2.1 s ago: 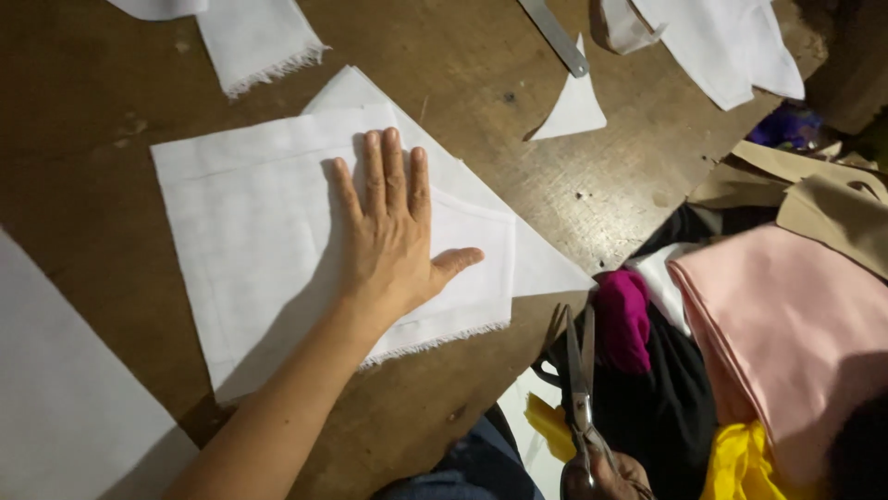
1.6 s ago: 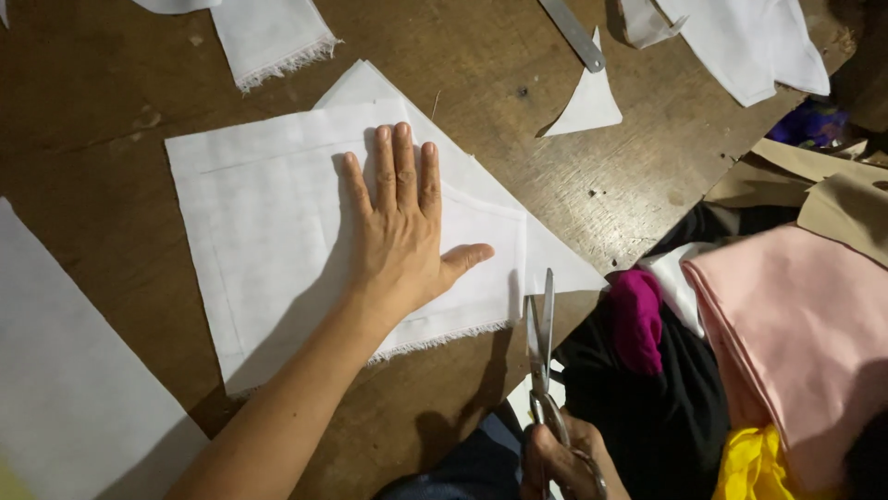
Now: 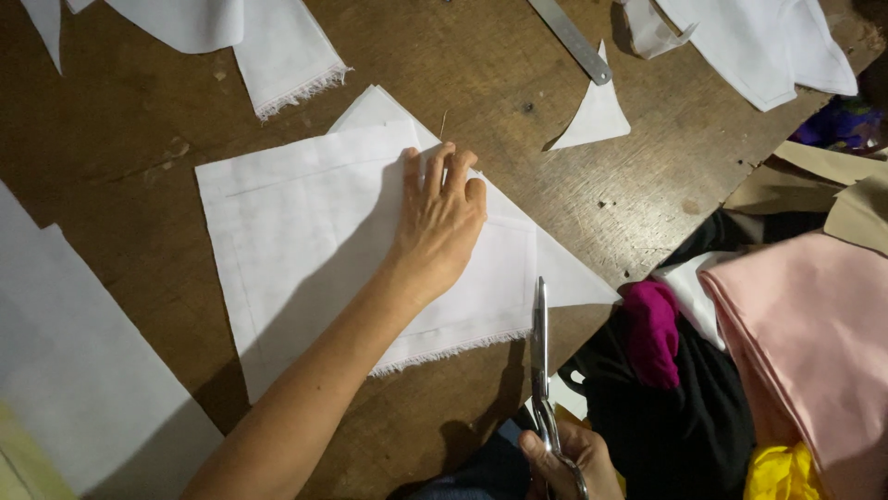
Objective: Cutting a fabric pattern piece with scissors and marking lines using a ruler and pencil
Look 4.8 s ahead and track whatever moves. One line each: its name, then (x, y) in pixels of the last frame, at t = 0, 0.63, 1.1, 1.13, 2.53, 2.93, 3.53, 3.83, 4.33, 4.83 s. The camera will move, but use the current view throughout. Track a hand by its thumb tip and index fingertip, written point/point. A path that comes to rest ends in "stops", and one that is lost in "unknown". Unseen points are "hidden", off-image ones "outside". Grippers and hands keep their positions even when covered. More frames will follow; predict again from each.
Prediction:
metal tailor's scissors: (540, 386) (537, 378) hidden hidden (603, 178) stops
left hand: (462, 200)/(469, 194) (490, 257)/(471, 178) (490, 257)/(465, 178) (490, 257)/(466, 178) (362, 158)/(368, 131) (375, 142)/(367, 142) (336, 152)/(362, 149) (342, 154)/(362, 150) (337, 156)/(361, 153) (345, 150)/(364, 147)
right hand: (522, 435)/(540, 460) (521, 429)/(526, 448) unknown

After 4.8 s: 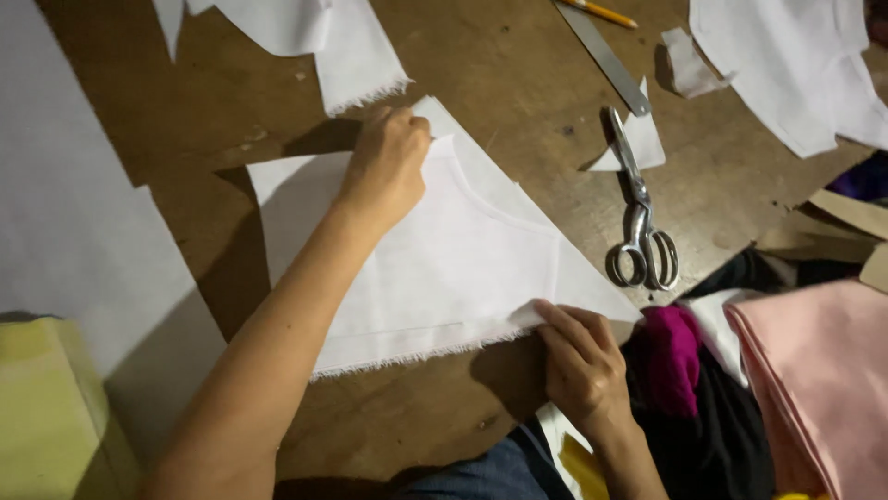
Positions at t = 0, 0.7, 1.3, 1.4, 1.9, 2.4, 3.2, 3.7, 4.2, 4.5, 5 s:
white fabric pattern piece with frayed edge: (402, 256) (401, 249) (398, 251) (398, 250) (402, 252) (401, 251) (402, 247) (366, 274) (300, 345) (300, 323) (300, 323)
large angular white fabric scrap: (504, 203) (504, 203) (504, 203) (504, 203) (504, 203) (504, 203) (504, 203) (504, 203) (475, 220) (478, 213) (593, 277)
left hand: (396, 154)/(413, 152) (389, 148)/(409, 150) (387, 156)/(413, 154) (386, 156)/(413, 153) (391, 156)/(416, 153) (388, 158)/(414, 153) (386, 149)/(411, 145) (370, 172)/(361, 183) (327, 242)/(340, 245) (516, 301)/(504, 269) (531, 282)/(549, 291)
right hand: (554, 334)/(540, 326) (563, 351)/(545, 325) (564, 335)/(536, 311) (563, 335)/(536, 311) (565, 339)/(534, 315) (561, 338)/(532, 321) (557, 340)/(529, 322) (524, 388)/(498, 357) (580, 288)/(579, 262) (566, 295)/(593, 267) (666, 323)/(645, 212)

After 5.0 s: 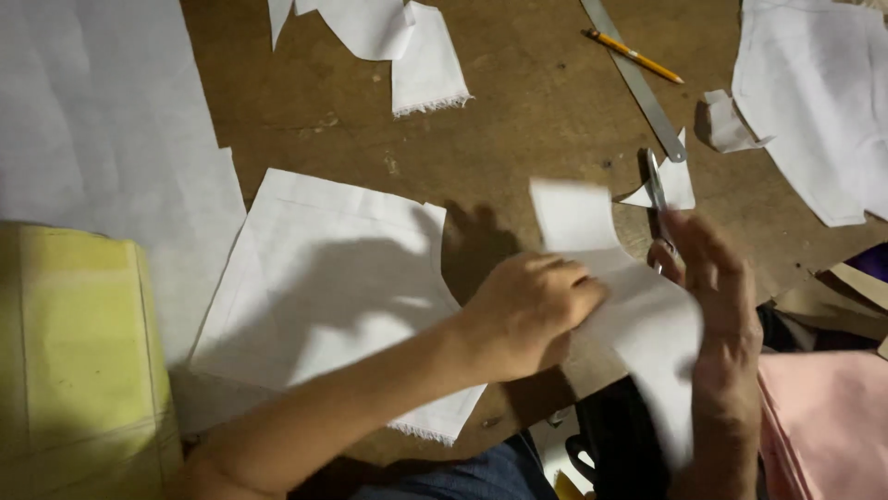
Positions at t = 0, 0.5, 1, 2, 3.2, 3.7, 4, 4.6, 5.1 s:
white fabric pattern piece with frayed edge: (344, 299) (344, 299) (344, 299) (469, 266) (479, 256) (481, 256) (479, 256) (480, 248) (476, 255)
large angular white fabric scrap: (631, 299) (547, 271) (542, 250) (572, 233) stops
left hand: (568, 298)/(584, 309) (521, 201)/(510, 193) (486, 169)/(486, 161) (504, 181)/(510, 176) (482, 171)/(506, 173) (499, 170)/(519, 169) (484, 169)/(504, 184) (481, 177)/(502, 179) (483, 172)/(514, 180)
right hand: (697, 348)/(687, 248) (586, 324)/(598, 300) (592, 327)/(629, 296) (577, 348)/(581, 330) (593, 400)/(576, 378) (589, 409)/(574, 406) (587, 407)/(577, 394) (581, 396)/(574, 385) (566, 387)/(577, 366)

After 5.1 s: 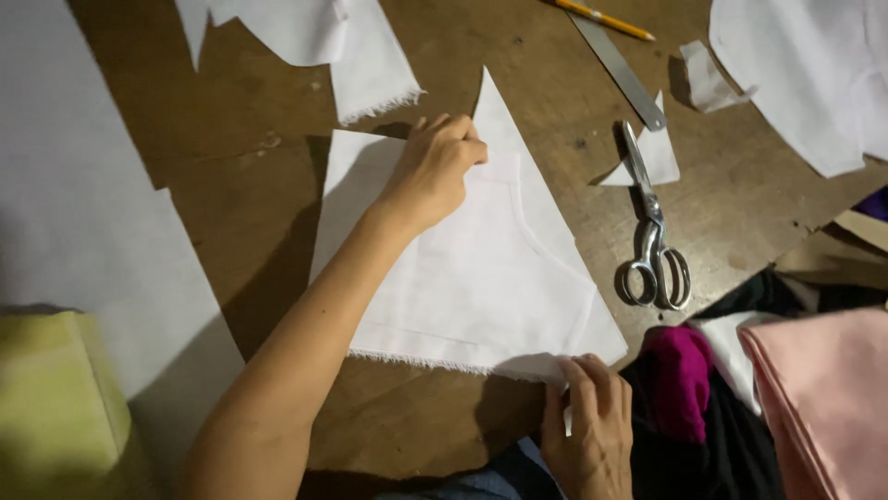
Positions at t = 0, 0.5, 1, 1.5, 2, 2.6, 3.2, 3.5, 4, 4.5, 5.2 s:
white fabric pattern piece with frayed edge: (443, 260) (448, 268) (446, 263) (445, 257) (440, 248) stops
left hand: (444, 164)/(478, 168) (472, 166)/(472, 146) (473, 168)/(478, 163) (455, 150)/(469, 160) (462, 151)/(477, 146) (454, 154)/(470, 142) (459, 154)/(472, 143) (460, 152)/(474, 142) (467, 151)/(478, 140) (459, 150)/(472, 147) (458, 149)/(469, 148)
right hand: (556, 383)/(564, 361) (555, 387)/(556, 358) (540, 407)/(537, 393) (550, 401)/(534, 372) (548, 402)/(526, 370) (541, 400)/(530, 366) (535, 402)/(540, 368) (516, 407)/(526, 387) (501, 402)/(517, 364) (530, 403)/(518, 362) (531, 400)/(535, 361)

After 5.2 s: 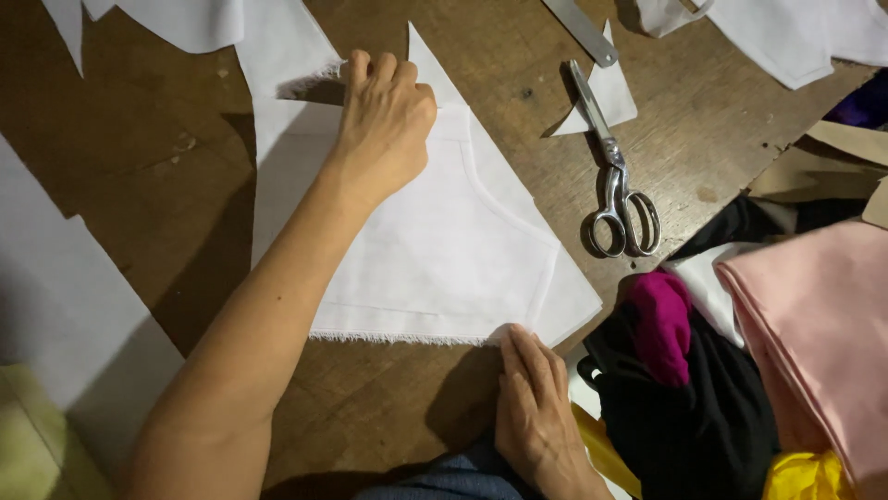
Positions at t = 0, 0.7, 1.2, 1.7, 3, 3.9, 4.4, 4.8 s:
metal tailor's scissors: (615, 162) (615, 162) (615, 162) (615, 162) (615, 162) (613, 166) (618, 179) (575, 452)
left hand: (394, 123)/(406, 119) (397, 127)/(412, 124) (397, 132)/(413, 106) (489, 209)/(452, 131) (399, 154)/(424, 121) (493, 231)/(458, 142) (503, 267)/(529, 244) (502, 293)/(533, 275)
right hand: (508, 378)/(505, 338) (499, 383)/(500, 342) (497, 378)/(497, 338) (497, 376)/(498, 336) (500, 371)/(497, 333) (643, 233)/(651, 204) (627, 237)/(627, 224) outside/(553, 458)

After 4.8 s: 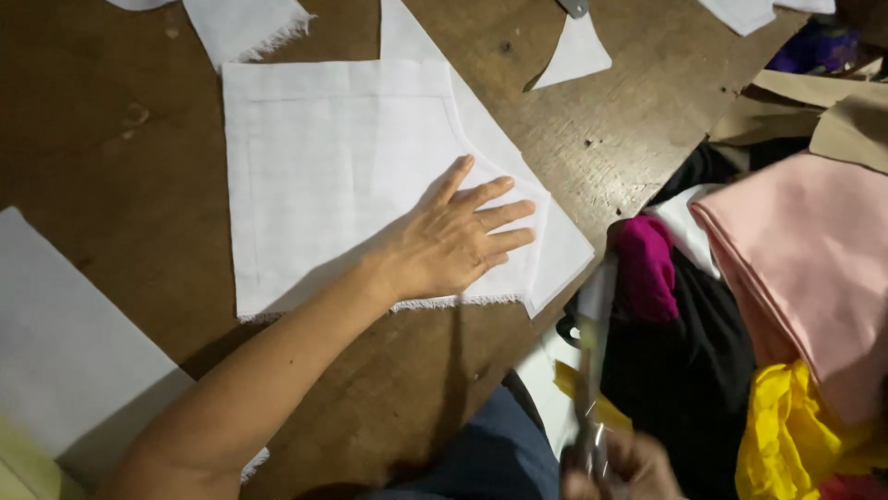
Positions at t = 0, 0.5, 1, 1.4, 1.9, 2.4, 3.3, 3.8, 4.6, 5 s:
metal tailor's scissors: (588, 403) (555, 423) (518, 382) (513, 380) (520, 384) (528, 345) (540, 313) (596, 278) (636, 195) (636, 187)
left hand: (503, 258)/(531, 237) (507, 268)/(533, 230) (509, 277)/(528, 229) (510, 277)/(527, 229) (511, 279)/(529, 228) (508, 281)/(526, 218) (509, 284)/(523, 214) (514, 223)/(523, 167) (516, 186)/(427, 75) (518, 182)/(429, 71)
right hand: (569, 479)/(562, 414) (550, 462)/outside (501, 404)/(496, 446) (495, 396)/(491, 443) (502, 397)/(507, 450) (508, 365)/(518, 402) (524, 329)/(528, 369) (619, 316)/(635, 370) (637, 211)/(697, 223) (677, 250)/(637, 241)

